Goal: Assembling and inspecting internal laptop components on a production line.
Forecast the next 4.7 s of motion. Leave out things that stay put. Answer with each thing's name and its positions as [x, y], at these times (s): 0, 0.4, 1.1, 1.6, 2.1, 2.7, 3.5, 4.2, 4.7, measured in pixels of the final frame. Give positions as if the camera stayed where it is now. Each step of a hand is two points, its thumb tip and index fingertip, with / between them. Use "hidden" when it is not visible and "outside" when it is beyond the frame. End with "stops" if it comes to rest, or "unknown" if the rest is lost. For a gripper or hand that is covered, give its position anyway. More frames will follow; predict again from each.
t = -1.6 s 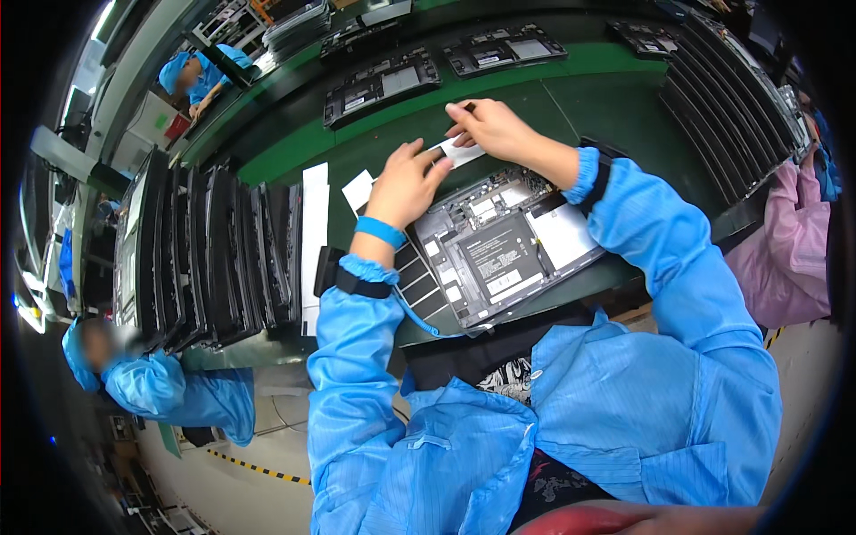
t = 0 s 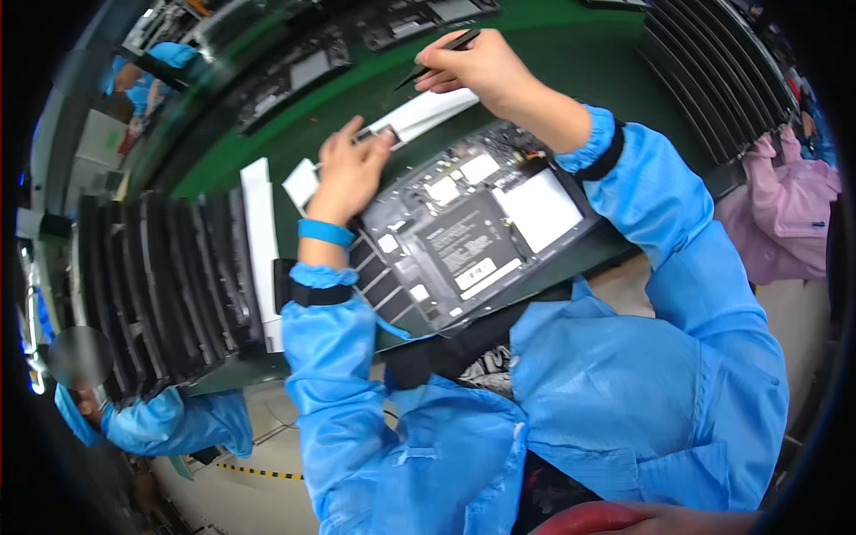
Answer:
black tweezers: [439, 58] [510, 112] [513, 116] [513, 118] [525, 106] [346, 135] [347, 121] [329, 154] [360, 130]
left hand: [390, 138]/[385, 138] [442, 157]/[430, 162] [455, 153]/[445, 171] [457, 156]/[444, 172] [464, 154]/[430, 179] [341, 217]/[310, 199] [346, 213]/[314, 193] [346, 214]/[312, 194] [336, 213]/[309, 198]
right hand: [428, 57]/[426, 63] [504, 109]/[495, 113] [503, 115]/[495, 118] [497, 121]/[494, 130] [499, 111]/[493, 113] [333, 153]/[344, 152] [333, 135]/[347, 132] [318, 167]/[325, 162] [340, 142]/[341, 142]

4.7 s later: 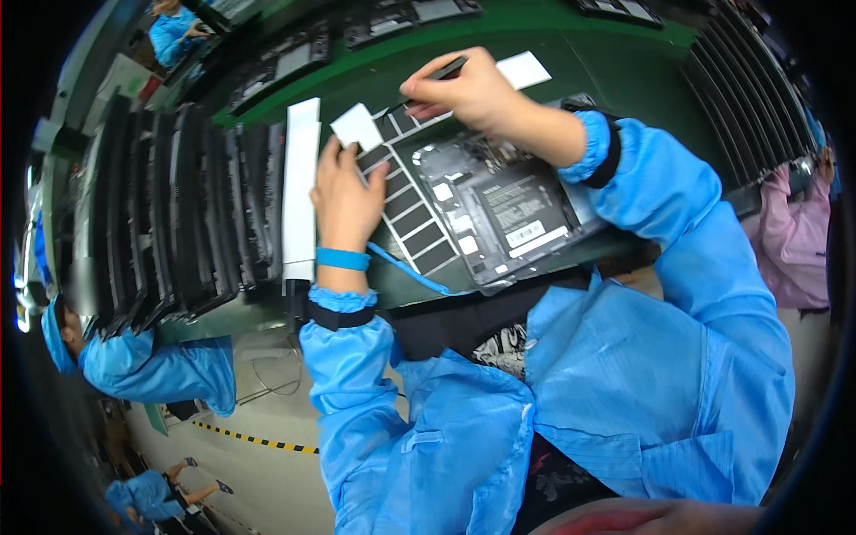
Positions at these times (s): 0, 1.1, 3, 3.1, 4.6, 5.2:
black tweezers: [428, 83] [528, 122] [596, 90] [598, 92] [592, 104] hidden
left hand: [380, 165]/[353, 146] [517, 215]/[496, 170] [579, 187]/[567, 144] [588, 190]/[578, 146] [596, 205]/[586, 142] [486, 212]/[453, 171]
right hand: [408, 89]/[405, 92] [518, 120]/[511, 121] [592, 81]/[578, 82] [591, 80]/[577, 80] [586, 98]/[575, 99] [620, 101]/[610, 106]

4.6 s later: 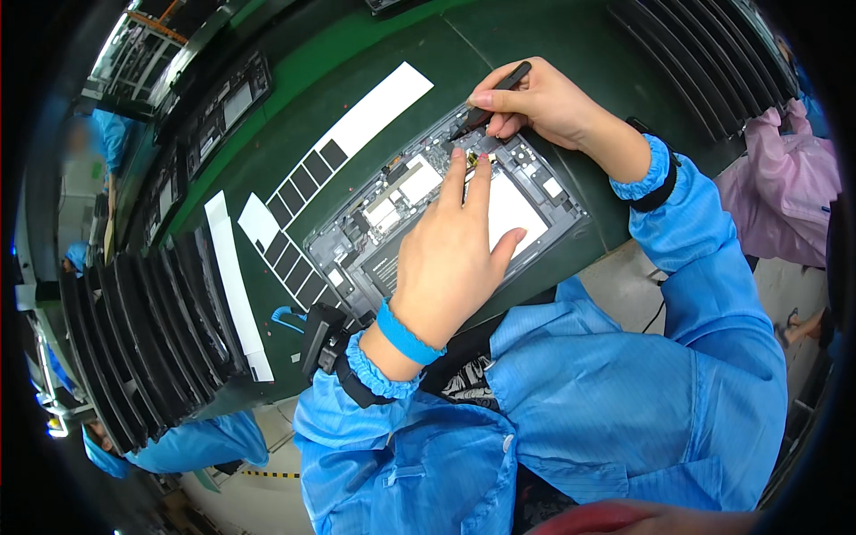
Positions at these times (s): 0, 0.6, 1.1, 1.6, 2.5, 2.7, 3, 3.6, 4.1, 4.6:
open laptop chassis: [448, 227] [448, 227] [395, 122] [342, 98] [236, 127] [215, 134] [188, 147] stops
open laptop chassis: [227, 114] [227, 114] [227, 114] [216, 122] [152, 113] [200, 142] [420, 186] [435, 225] stops
black tweezers: [491, 99] hidden hidden hidden hidden hidden hidden [360, 83] [353, 104] [352, 96]
left hand: [517, 233]/[485, 160] [372, 298]/[325, 268] [282, 252]/[256, 202] [210, 138]/[211, 145] [148, 128]/[155, 123] [202, 177]/[202, 162] [522, 358]/[524, 311] [343, 174]/[333, 151] [353, 176]/[334, 150] [354, 172]/[338, 152]
right hand: [478, 97]/[470, 99] [526, 83]/[520, 89] [514, 63]/[501, 30] [415, 68]/[425, 32] [275, 22]/[285, 27] outside/[295, 37] [501, 89]/[481, 70] [338, 91]/[347, 98] [338, 110]/[350, 104] [332, 112]/[338, 109]

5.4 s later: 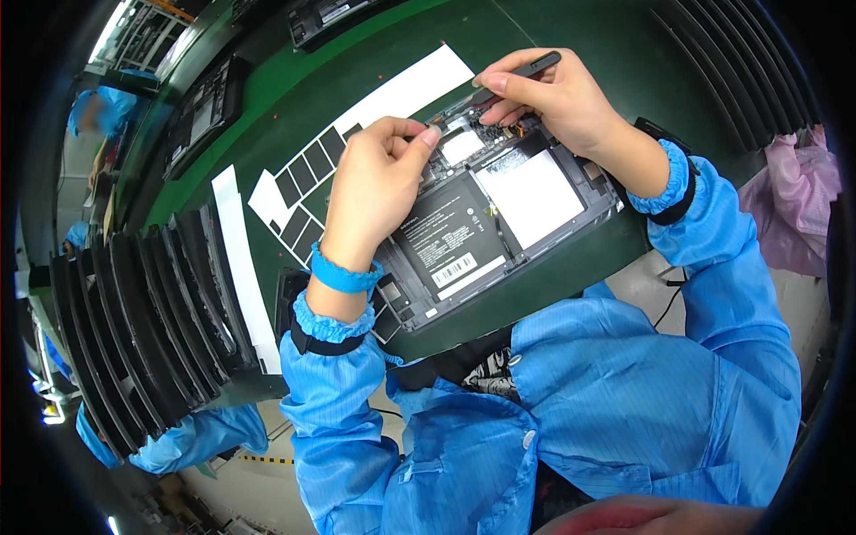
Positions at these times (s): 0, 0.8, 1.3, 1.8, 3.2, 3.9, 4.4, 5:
black tweezers: [506, 82] [496, 98] [492, 98] [511, 70] [362, 122] [438, 133] [441, 127] [438, 125]
left hand: [429, 133]/[419, 141] [436, 132]/[420, 153] [440, 133]/[413, 156] [394, 147]/[377, 169] [331, 255]/[275, 226] [440, 269]/[417, 216] [437, 268]/[414, 215] [457, 245]/[418, 193]
right hand: [492, 81]/[479, 83] [479, 98]/[475, 101] [476, 101]/[471, 104] [497, 62]/[484, 63] [336, 135]/[341, 128] [421, 133]/[417, 132] [423, 134]/[417, 132] [421, 126]/[417, 125]

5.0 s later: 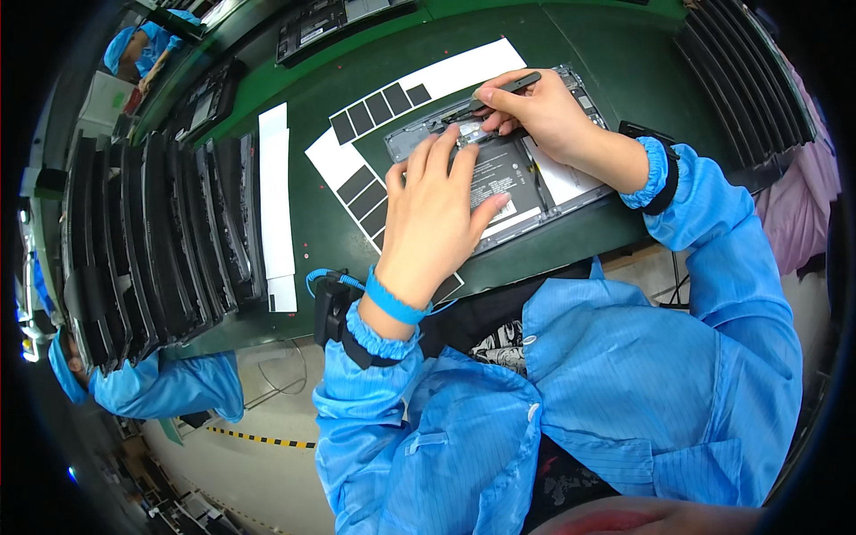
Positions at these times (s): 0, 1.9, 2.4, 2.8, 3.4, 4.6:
black tweezers: [495, 96] [389, 131] [386, 124] [577, 50] [584, 79] hidden
left hand: [498, 199]/[472, 146] [388, 195]/[355, 171] [382, 193]/[350, 169] [427, 154]/[416, 132] [563, 190]/[573, 161] [484, 184]/[466, 140]
right hand: [482, 93]/[475, 95] [370, 141]/[379, 137] [370, 133]/[368, 129] [563, 45]/[549, 46] [578, 74]/[565, 78] [607, 69]/[601, 64]

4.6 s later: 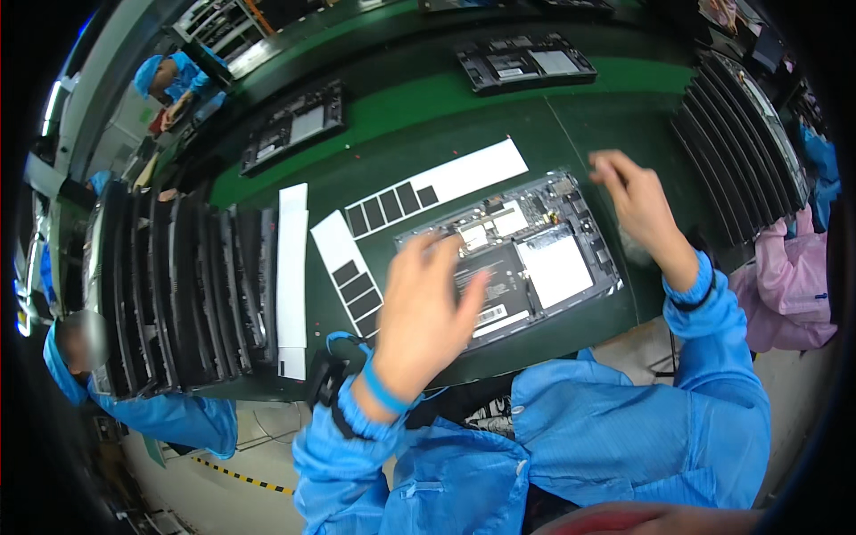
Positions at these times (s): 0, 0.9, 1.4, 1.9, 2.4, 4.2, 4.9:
open laptop chassis: [511, 261] [339, 133] [429, 78] [404, 84] stops
open laptop chassis: [294, 127] [294, 127] [294, 127] [274, 127] [300, 71] [500, 281] [500, 281]
open laptop chassis: [526, 63] [526, 58] [600, 60] [578, 53] stops
black tweezers: hidden hidden hidden [477, 91] hidden [454, 152] [530, 171]
left hand: [478, 284]/[463, 244] [268, 172]/[268, 158] [367, 78]/[369, 84] [266, 139]/[266, 155] [291, 61]/[302, 62] [434, 216]/[428, 192] [464, 213]/[455, 218]
right hand: [600, 165]/[595, 158] [443, 78]/[442, 60] [552, 70]/[547, 52] [473, 113]/[472, 104] [487, 51]/[468, 59] [445, 152]/[446, 150] [532, 158]/[519, 163]

